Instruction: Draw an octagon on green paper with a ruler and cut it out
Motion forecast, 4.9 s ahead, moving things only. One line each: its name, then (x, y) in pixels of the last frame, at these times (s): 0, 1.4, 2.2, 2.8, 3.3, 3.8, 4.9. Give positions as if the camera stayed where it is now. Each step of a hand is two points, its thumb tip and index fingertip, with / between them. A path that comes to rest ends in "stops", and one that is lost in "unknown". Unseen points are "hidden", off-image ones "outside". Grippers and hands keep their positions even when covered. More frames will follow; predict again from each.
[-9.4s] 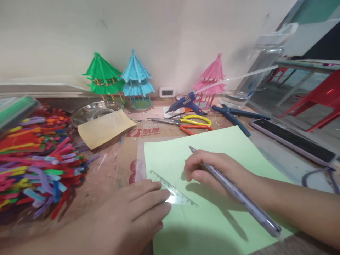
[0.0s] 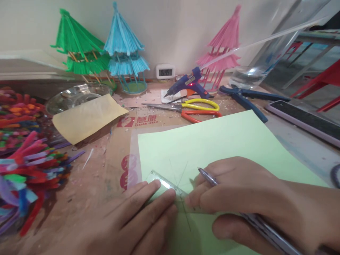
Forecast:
purple mechanical pencil: (244, 215) (252, 199) (194, 138) (192, 134) (220, 196) (219, 203) (215, 198)
clear triangle ruler: (168, 188) (169, 190) (175, 199) (173, 191) (165, 183) (164, 179) (163, 179)
right hand: (207, 227)/(210, 226) (195, 188)/(195, 190) (184, 133)/(184, 131) (188, 128)/(184, 129) (190, 193)/(202, 200) (190, 191)/(215, 216) (188, 193)/(209, 213)

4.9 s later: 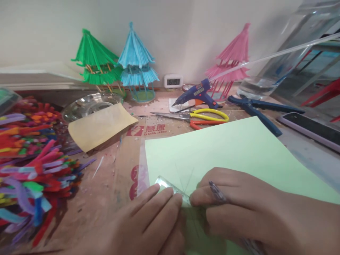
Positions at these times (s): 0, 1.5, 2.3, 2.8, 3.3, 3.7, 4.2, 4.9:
purple mechanical pencil: (234, 220) (228, 211) (235, 219) (278, 173) (205, 158) (205, 159) stops
clear triangle ruler: (174, 193) (174, 191) (176, 192) (182, 201) (185, 205) stops
left hand: (175, 230)/(179, 220) (173, 228)/(179, 217) (173, 239)/(173, 221) (179, 230)/(179, 218) (178, 228)/(181, 219) (178, 232)/(180, 221) (179, 227)/(181, 220) (178, 236)/(180, 221)
right hand: (203, 212)/(227, 236) (210, 207)/(217, 221) (202, 213)/(224, 230) (197, 169)/(190, 184) (157, 166)/(172, 172) stops

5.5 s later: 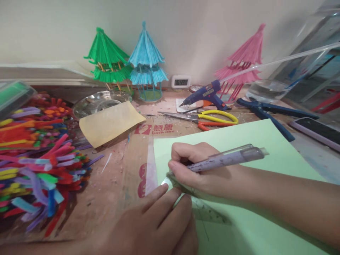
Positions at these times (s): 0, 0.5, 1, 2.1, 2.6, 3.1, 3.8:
purple mechanical pencil: (218, 161) (218, 161) (218, 161) (217, 158) (213, 156) (212, 154) (256, 164)
left hand: (186, 238)/(190, 220) (187, 231)/(190, 218) (188, 230)/(191, 219) (200, 243)/(191, 210) (202, 243)/(190, 211) (207, 244)/(192, 210) (208, 246)/(193, 221)
right hand: (166, 165)/(181, 172) (166, 166)/(181, 173) (167, 167)/(183, 173) (175, 173)/(194, 177) (181, 174)/(197, 179) (187, 182)/(206, 181) (196, 173)/(224, 187)

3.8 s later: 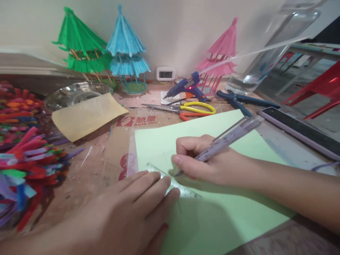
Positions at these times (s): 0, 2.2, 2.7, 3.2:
purple mechanical pencil: (217, 147) (220, 158) (218, 159) (222, 153)
clear triangle ruler: (174, 186) hidden (164, 184) (170, 184)
right hand: (170, 159)/(192, 169) (170, 186)/(190, 183) (169, 175)/(186, 179) (174, 166)/(198, 175)

